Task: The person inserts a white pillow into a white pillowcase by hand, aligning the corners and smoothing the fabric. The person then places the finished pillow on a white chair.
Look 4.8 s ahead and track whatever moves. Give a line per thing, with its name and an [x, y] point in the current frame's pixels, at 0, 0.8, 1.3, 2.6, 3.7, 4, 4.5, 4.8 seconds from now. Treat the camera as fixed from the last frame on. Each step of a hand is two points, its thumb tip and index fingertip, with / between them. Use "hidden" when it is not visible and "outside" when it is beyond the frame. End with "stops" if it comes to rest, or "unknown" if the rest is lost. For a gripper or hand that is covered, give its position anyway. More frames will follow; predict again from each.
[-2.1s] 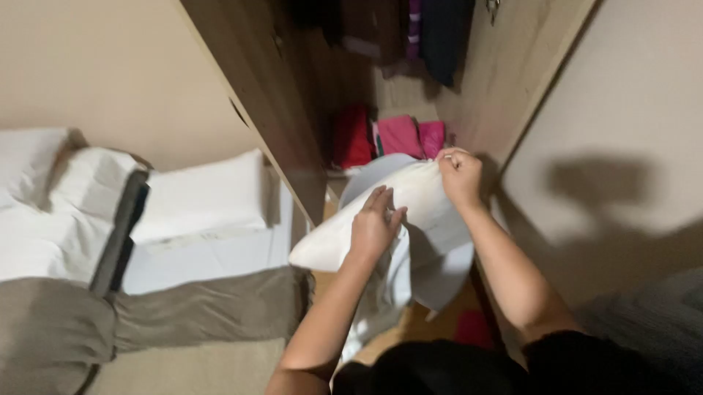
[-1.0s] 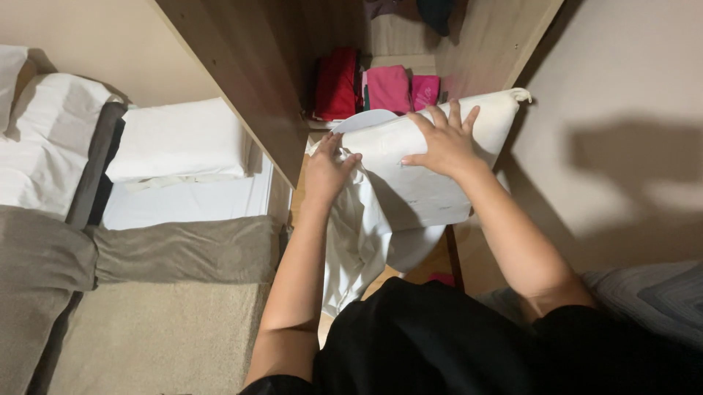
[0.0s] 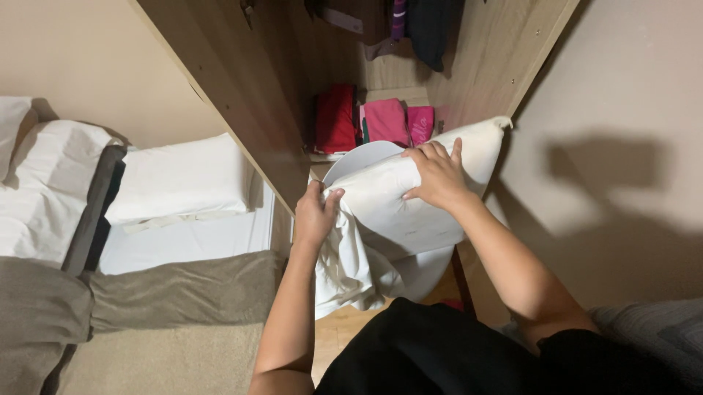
off-white pillow: [415, 192] [422, 181] [422, 181] [422, 181] [422, 181] [422, 181] [422, 181] [400, 182]
white pillowcase: [346, 263] [346, 228] [359, 236] [329, 246] [347, 242] [351, 251] [345, 241] [341, 243]
left hand: [343, 191]/[327, 193] [348, 146]/[346, 143] [370, 187]/[354, 152] [322, 195]/[319, 184] [365, 212]/[355, 188] [379, 222]/[366, 188] [355, 201]/[368, 197] [339, 176]/[352, 172]
right hand: [405, 200]/[405, 155] [388, 159]/[377, 155] [384, 189]/[379, 173] [362, 188]/[362, 178] [382, 170]/[378, 163] [380, 169]/[374, 160] [382, 163]/[376, 161] [377, 170]/[375, 170]

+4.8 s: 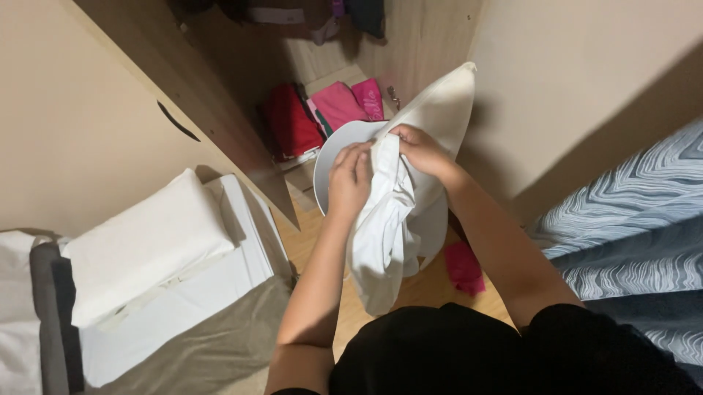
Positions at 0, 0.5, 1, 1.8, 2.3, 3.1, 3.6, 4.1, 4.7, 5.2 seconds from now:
off-white pillow: [423, 137] [449, 144] [449, 144] [449, 144] [449, 144] [449, 144] [433, 165] [441, 178] stops
white pillowcase: [382, 219] [376, 213] [409, 198] [410, 197] [424, 196] [384, 225] [279, 233] [326, 172] [344, 120] [355, 159]
left hand: [363, 153]/[372, 144] [375, 160]/[373, 134] [385, 157]/[388, 138] [387, 156]/[388, 143] [380, 151]/[376, 147] [353, 159]/[356, 152] [256, 178]/[273, 171] [277, 99]/[308, 104] [305, 96]/[302, 71] [374, 92]/[390, 86]
right hand: [389, 137]/[385, 139] [391, 133]/[386, 132] [388, 123]/[378, 120] [415, 137]/[400, 126] [427, 134]/[426, 139] [374, 160]/[365, 151] [374, 170]/[354, 163] [350, 165]/[351, 163] [371, 122]/[388, 93] [391, 130]/[406, 120]

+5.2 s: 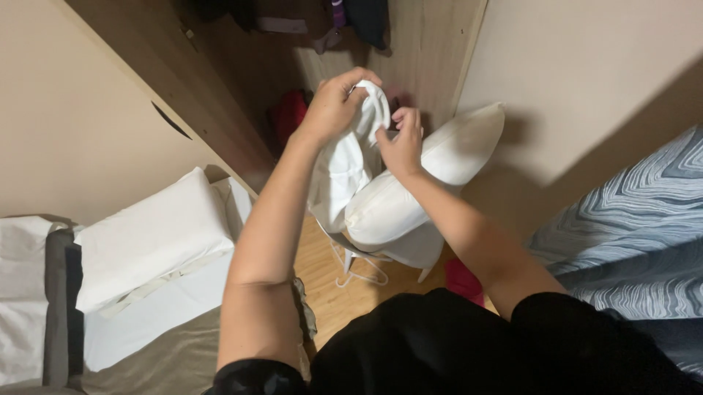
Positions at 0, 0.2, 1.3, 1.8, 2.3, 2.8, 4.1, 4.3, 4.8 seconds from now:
off-white pillow: [424, 178] [424, 178] [424, 178] [424, 178] [419, 160] [419, 162] [403, 158] [402, 165] [400, 165]
white pillowcase: [346, 154] [339, 151] [360, 148] [370, 144] [370, 145] [388, 137] [412, 108] [418, 118] [415, 120]
left hand: [362, 89]/[377, 84] [344, 73]/[352, 74] [395, 167]/[394, 133] [373, 185]/[377, 164] [407, 140]/[385, 115] [399, 128]/[394, 118] [389, 134]/[396, 124] [390, 136]/[394, 128] [411, 139]/[413, 125]
right hand: [383, 128]/[397, 119] [379, 120]/[388, 121] [420, 93]/[411, 90] [423, 96]/[418, 85] [407, 108]/[407, 98] [432, 105]/[443, 106] [480, 90]/[484, 85] [475, 107]/[482, 99] [451, 137]/[450, 129]

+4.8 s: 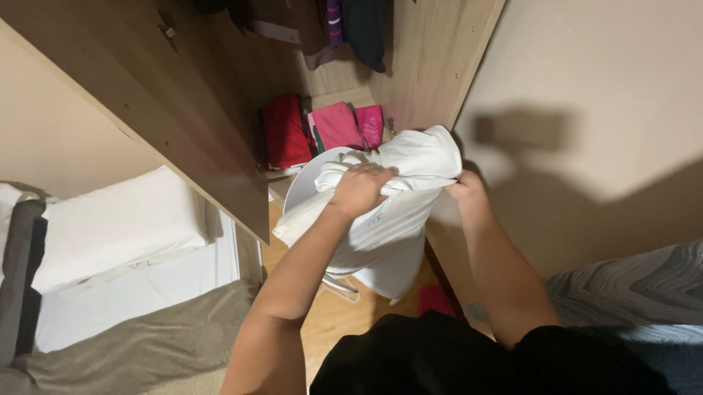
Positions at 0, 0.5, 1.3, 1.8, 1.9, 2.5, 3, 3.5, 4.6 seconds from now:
off-white pillow: [376, 214] [371, 224] [365, 221] [365, 220] [364, 221] [366, 225] [363, 227] [359, 221] [357, 220]
white pillowcase: [401, 162] [400, 174] [392, 163] [387, 167] [387, 165] [385, 174] [381, 162] [378, 165] [358, 171]
left hand: [391, 189]/[394, 175] [386, 205]/[395, 195] [379, 190]/[386, 183] [335, 184]/[337, 182] [349, 178]/[349, 174] [352, 208]/[357, 173] [346, 194]/[346, 181] [287, 204]/[290, 187] [289, 209]/[271, 207]
right hand: [438, 179]/[439, 171] [443, 140]/[435, 154] [430, 161]/[408, 172] [426, 162]/[419, 159] [434, 157]/[412, 153] [410, 159]/[392, 160] [378, 170]/[358, 174] [369, 174]/[365, 176] [335, 216]/[318, 211]

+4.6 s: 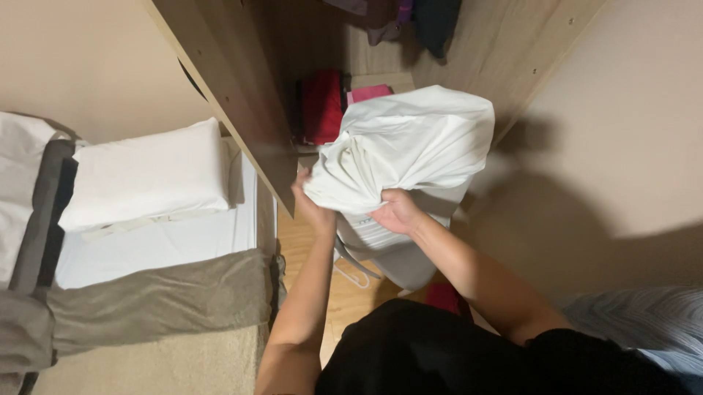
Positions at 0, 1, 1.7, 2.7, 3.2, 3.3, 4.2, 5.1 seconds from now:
off-white pillow: [395, 197] [392, 202] [393, 197] [362, 196] [371, 195] [371, 195] [373, 192] [379, 195]
white pillowcase: [401, 148] [402, 147] [401, 143] [363, 147] [373, 152] [372, 154] [374, 148] [382, 162]
left hand: [324, 178]/[306, 174] [333, 187]/[336, 197] [348, 185]/[360, 181] [317, 185]/[337, 186] [328, 202]/[332, 199] [321, 203]/[327, 194] [331, 205]/[329, 206] [341, 167]/[350, 163]
right hand: [371, 191]/[353, 184] [385, 175]/[369, 176] [398, 179]/[381, 174] [374, 205]/[398, 173] [397, 169]/[375, 168] [405, 169]/[379, 168] [401, 170]/[387, 163] [407, 180]/[375, 179]

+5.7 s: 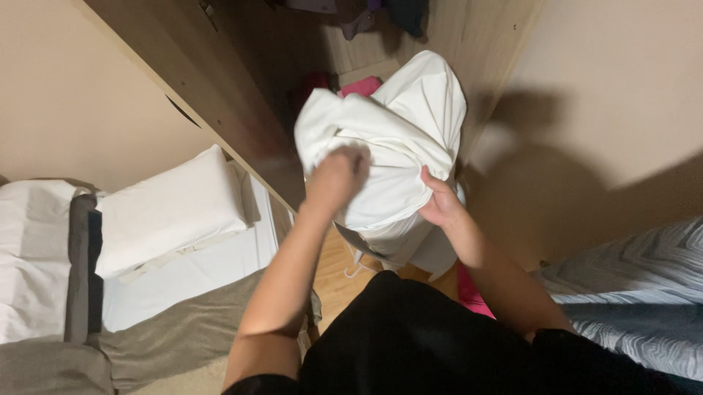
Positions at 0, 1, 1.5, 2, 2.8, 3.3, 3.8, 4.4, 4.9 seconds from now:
off-white pillow: [390, 176] [395, 181] [394, 185] [394, 181] [404, 176] [411, 178] [405, 178] [409, 178] [404, 176]
white pillowcase: [387, 143] [394, 154] [388, 164] [392, 164] [399, 166] [406, 167] [396, 168] [403, 165] [395, 163]
left hand: [368, 165]/[365, 158] [380, 159]/[379, 165] [391, 119]/[391, 127] [408, 127]/[410, 119] [412, 98]/[410, 94] [446, 84]/[434, 85] [436, 73]/[428, 74] [440, 85]/[431, 83] [452, 65]/[455, 66]
right hand: [421, 163]/[401, 164] [446, 145]/[426, 151] [431, 171]/[419, 164] [444, 119]/[436, 122] [463, 102]/[469, 102] [470, 99]/[460, 104] [457, 106]/[459, 106] [467, 102]/[471, 105] [461, 98]/[475, 109]

